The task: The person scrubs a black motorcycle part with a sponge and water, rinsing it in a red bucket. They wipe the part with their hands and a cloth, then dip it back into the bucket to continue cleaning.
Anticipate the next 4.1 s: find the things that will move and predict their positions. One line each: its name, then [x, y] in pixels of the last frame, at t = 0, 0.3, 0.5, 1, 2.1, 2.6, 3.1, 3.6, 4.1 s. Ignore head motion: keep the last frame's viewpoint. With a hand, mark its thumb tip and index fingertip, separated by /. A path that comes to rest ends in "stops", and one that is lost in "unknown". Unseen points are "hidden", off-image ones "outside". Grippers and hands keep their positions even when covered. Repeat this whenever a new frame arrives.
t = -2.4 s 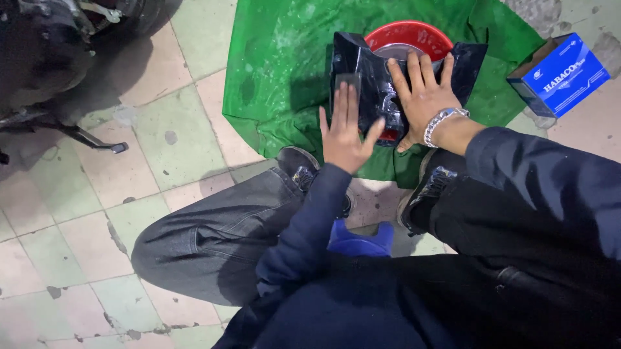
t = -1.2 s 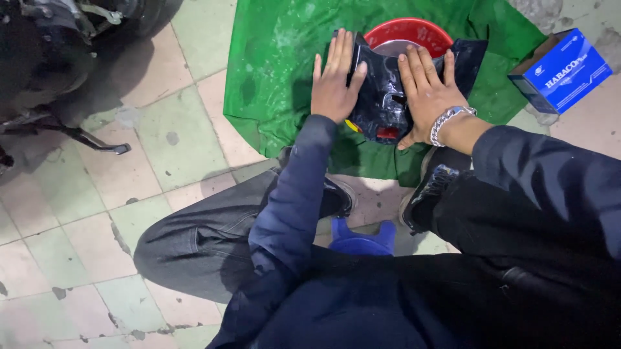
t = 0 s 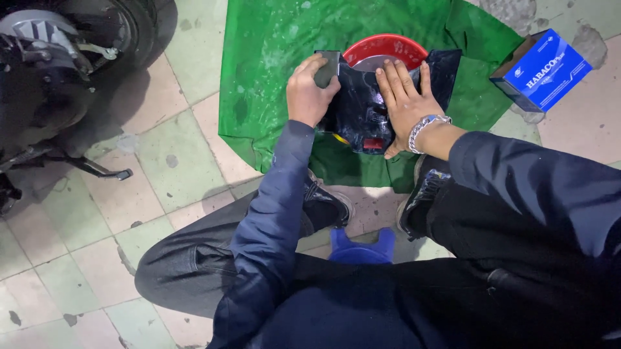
small gray sanding pad: [327, 66] [328, 67] [327, 64] [319, 46] hidden hidden hidden hidden hidden
left hand: [333, 80]/[326, 62] [334, 78]/[327, 55] [323, 74]/[326, 53] [320, 51]/[325, 41] [328, 66]/[334, 53] [334, 65]/[338, 66] [335, 61]/[340, 57] [334, 62]/[339, 53] [330, 60]/[335, 58]

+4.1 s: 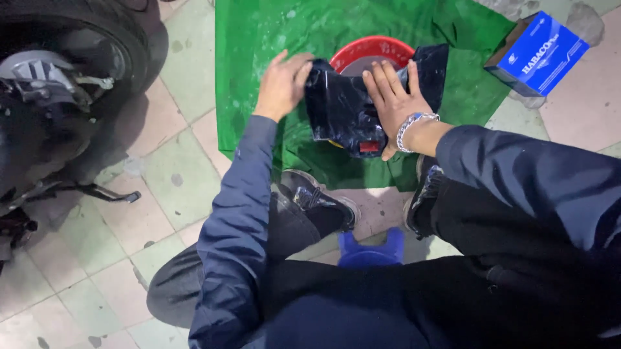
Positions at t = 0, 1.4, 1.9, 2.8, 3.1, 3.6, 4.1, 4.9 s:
left hand: [315, 67]/[319, 64] [327, 69]/[330, 60] [316, 67]/[320, 57] [322, 73]/[326, 62] [317, 70]/[324, 62] [317, 71]/[323, 63] [322, 73]/[325, 60] [317, 69]/[322, 60]

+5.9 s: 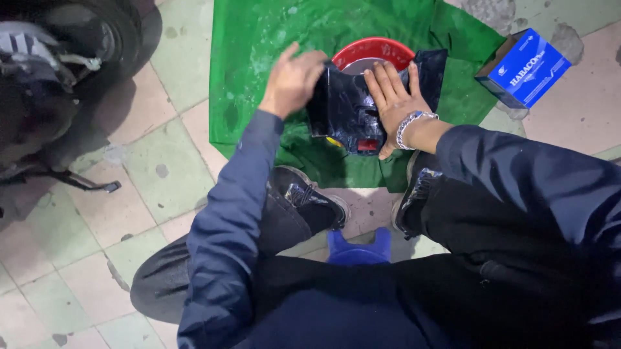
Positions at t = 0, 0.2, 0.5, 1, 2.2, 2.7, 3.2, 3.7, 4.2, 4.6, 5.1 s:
small gray sanding pad: hidden hidden hidden hidden [326, 116] [328, 125] [325, 124] [317, 107] [312, 88] [312, 96] [312, 107]
left hand: [321, 69]/[328, 63] [329, 76]/[334, 63] [329, 73]/[333, 62] [330, 82]/[333, 67] [352, 139]/[336, 113] [354, 150]/[336, 122] [353, 147]/[335, 121] [346, 126]/[324, 99] [340, 109]/[316, 83] [334, 81]/[311, 58] [334, 87]/[309, 63]

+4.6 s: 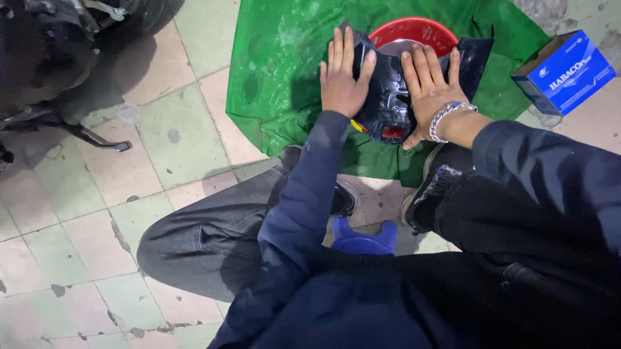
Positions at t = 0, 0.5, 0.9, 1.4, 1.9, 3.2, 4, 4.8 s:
small gray sanding pad: [345, 72] [343, 84] [342, 93] [348, 106] [362, 116] [372, 56] [384, 65] [438, 88]
left hand: [370, 58]/[349, 31] [369, 65]/[346, 36] [374, 120]/[349, 90] [383, 137]/[359, 105] [388, 151]/[374, 116] [402, 90]/[383, 53] [419, 96]/[400, 59] [445, 121]/[451, 85]
right hand: [404, 149]/[405, 53] [404, 150]/[405, 54] [403, 149]/[404, 53] [403, 148]/[404, 54] [402, 149]/[403, 54] [421, 148]/[424, 48] [420, 142]/[462, 45] [438, 139]/[465, 45]

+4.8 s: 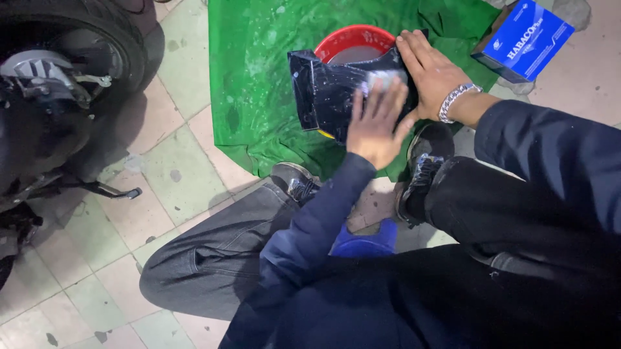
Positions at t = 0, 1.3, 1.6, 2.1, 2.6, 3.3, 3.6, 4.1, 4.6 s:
small gray sanding pad: [385, 83] [322, 68] [361, 105] [360, 109] [364, 117] [389, 70] [385, 109] [385, 87] [382, 113]
left hand: [400, 112]/[396, 78] [349, 93]/[332, 66] [385, 134]/[368, 103] [387, 146]/[375, 115] [390, 152]/[380, 119] [413, 108]/[405, 73] [407, 140]/[399, 107] [413, 123]/[407, 89] [406, 149]/[396, 117]
right hand: [401, 130]/[400, 39] [400, 132]/[397, 38] [402, 133]/[398, 38] [402, 132]/[397, 40] [402, 132]/[397, 40] [412, 126]/[403, 36] [412, 129]/[402, 39] [411, 131]/[406, 38] [412, 130]/[390, 50]

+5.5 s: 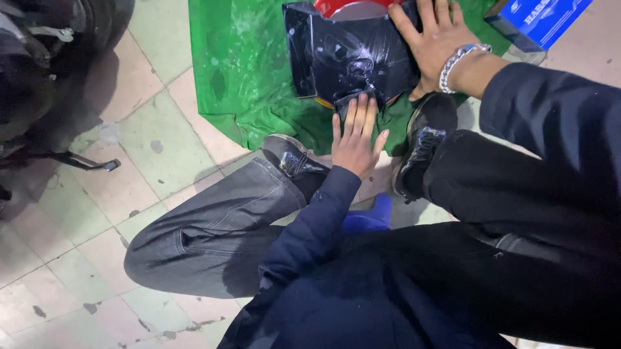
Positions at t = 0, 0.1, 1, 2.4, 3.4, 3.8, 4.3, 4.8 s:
small gray sanding pad: [355, 105] [356, 106] [353, 92] [351, 85] [355, 92] [363, 107] [367, 105] [368, 103]
left hand: [385, 130]/[371, 101] [383, 133]/[372, 105] [381, 122]/[369, 93] [377, 128]/[358, 99] [379, 118]/[358, 86] [381, 136]/[371, 105] [383, 130]/[379, 104] [380, 128]/[373, 101]

